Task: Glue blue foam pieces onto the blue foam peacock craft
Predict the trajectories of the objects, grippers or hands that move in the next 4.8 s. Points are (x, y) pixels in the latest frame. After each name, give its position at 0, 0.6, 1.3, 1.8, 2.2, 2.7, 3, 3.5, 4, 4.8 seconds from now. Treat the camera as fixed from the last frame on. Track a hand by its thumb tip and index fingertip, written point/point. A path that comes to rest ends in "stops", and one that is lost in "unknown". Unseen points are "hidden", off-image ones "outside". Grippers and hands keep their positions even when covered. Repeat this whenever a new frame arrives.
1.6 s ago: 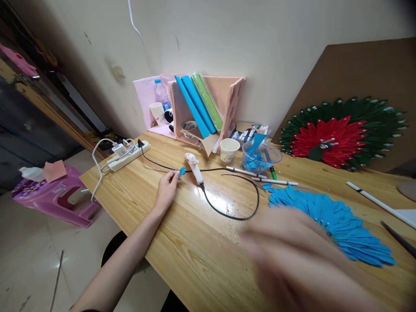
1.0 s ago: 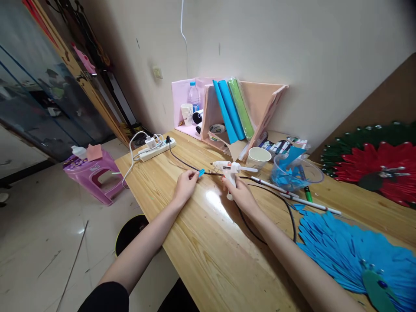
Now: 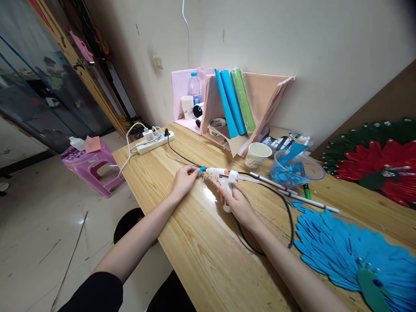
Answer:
white hot glue gun: (224, 179) (225, 178) (225, 179) (226, 165) (224, 166) (228, 163) stops
small blue foam feather: (203, 170) (203, 170) (203, 171) (200, 168) (220, 189) (377, 278) (384, 285) (390, 292) (392, 294) (394, 294)
left hand: (200, 170)/(201, 171) (200, 169)/(201, 171) (202, 171)/(202, 172) (198, 168)/(199, 170) (216, 185)/(215, 192) (376, 272)/(367, 279) (379, 280)/(369, 285) (382, 284)/(373, 291) (385, 284)/(375, 293) (387, 286)/(373, 290)
right hand: (221, 186)/(222, 198) (221, 185)/(218, 191) (221, 186)/(217, 191) (221, 172)/(220, 177) (231, 186)/(233, 176) outside (404, 311)/outside outside/(415, 308) outside outside

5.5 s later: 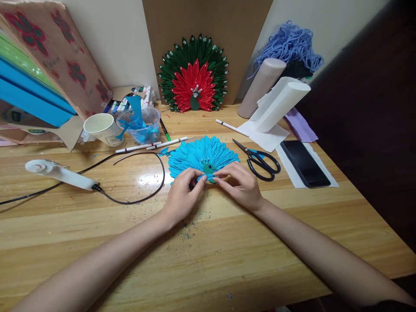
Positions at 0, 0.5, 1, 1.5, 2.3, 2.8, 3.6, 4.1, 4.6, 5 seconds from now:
right hand: (216, 179)/(214, 177) (215, 181)/(214, 176) (215, 181)/(213, 177) (215, 181)/(213, 178) (217, 175)/(214, 178) (215, 178)/(216, 179) (217, 183)/(213, 181) (214, 188)/(207, 182) stops

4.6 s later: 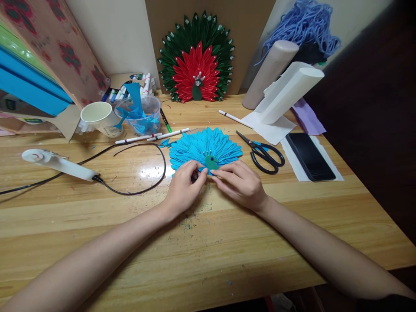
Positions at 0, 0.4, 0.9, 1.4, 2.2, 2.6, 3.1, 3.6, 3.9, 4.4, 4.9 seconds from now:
left hand: (208, 171)/(204, 178) (207, 170)/(204, 177) (207, 171)/(205, 177) (208, 170)/(205, 176) (207, 170)/(205, 176) (208, 171)/(205, 176) (208, 171)/(205, 177) (203, 165)/(200, 174) (205, 167)/(203, 176) (207, 168)/(208, 171) (199, 164)/(197, 174)
right hand: (217, 180)/(210, 173) (215, 179)/(211, 173) (215, 176)/(212, 173) (213, 176)/(212, 171) (214, 176)/(210, 173) (215, 176)/(212, 176) (216, 175)/(214, 177) (219, 172)/(214, 170) (216, 175)/(211, 174) (218, 170)/(215, 173) (219, 171)/(215, 165)

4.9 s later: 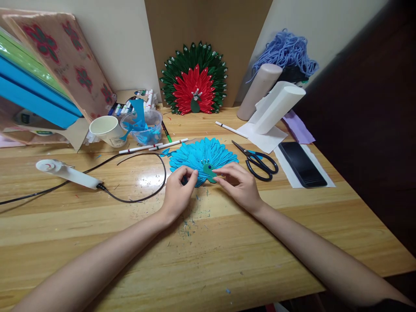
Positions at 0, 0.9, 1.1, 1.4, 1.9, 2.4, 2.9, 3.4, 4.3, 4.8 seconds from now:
left hand: (197, 172)/(196, 181) (201, 174)/(199, 188) (199, 173)/(199, 186) (205, 177)/(204, 174) (206, 182)/(207, 182) (199, 179)/(199, 180) (203, 176)/(198, 185) (181, 154)/(180, 161) (215, 180)/(216, 187) (213, 183)/(215, 185)
right hand: (216, 178)/(212, 173) (215, 180)/(213, 181) (216, 179)/(214, 180) (218, 177)/(215, 178) (217, 178)/(215, 179) (218, 178)/(216, 179) (217, 182)/(212, 180) (222, 173)/(218, 173) (216, 183)/(215, 182) (217, 183)/(218, 183)

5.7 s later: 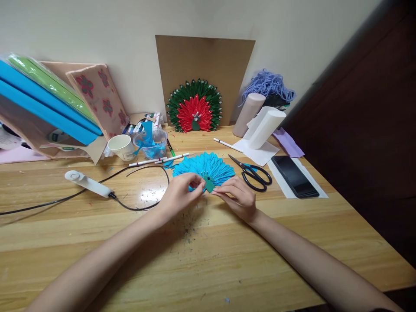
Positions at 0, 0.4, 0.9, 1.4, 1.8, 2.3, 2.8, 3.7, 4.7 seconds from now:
small blue foam feather: hidden hidden hidden hidden hidden (247, 167) (247, 167) (247, 167) (246, 158)
left hand: (205, 185)/(205, 188) (211, 193)/(213, 196) (206, 186)/(207, 190) (210, 193)/(209, 197) (193, 171)/(192, 176) (142, 135)/(146, 140) (145, 137)/(149, 143) (210, 185)/(204, 195) (211, 188)/(205, 197)
right hand: (215, 193)/(214, 192) (215, 194)/(214, 193) (215, 194)/(214, 193) (214, 195)/(212, 196) (215, 193)/(214, 193) (213, 196)/(211, 198) (212, 198)/(209, 200) (254, 163)/(252, 166) (249, 160)/(249, 158)

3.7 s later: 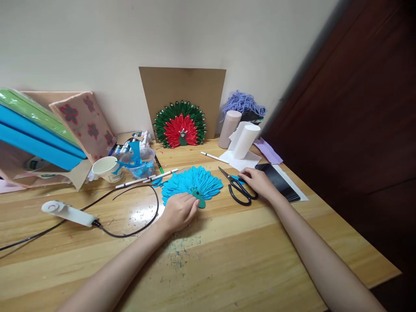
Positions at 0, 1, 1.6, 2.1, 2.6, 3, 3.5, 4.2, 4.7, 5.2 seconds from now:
small blue foam feather: (237, 178) (232, 170) (204, 203) (205, 206) (205, 206) (206, 209) (206, 203) (204, 205) (205, 203) (206, 200)
left hand: (198, 201)/(193, 212) (200, 204)/(196, 214) (202, 200)/(200, 210) (204, 202)/(205, 212) (203, 204)/(204, 210) (204, 207)/(206, 210) (202, 204)/(206, 204) (203, 200)/(202, 213) stops
right hand: (239, 174)/(239, 177) (234, 172)/(234, 170) (204, 201)/(203, 198) (208, 203)/(207, 205) (207, 203)/(206, 204) (207, 205)/(209, 207) (209, 201)/(210, 203) (209, 204)/(206, 205) (208, 201)/(209, 203) (206, 202)/(210, 199)

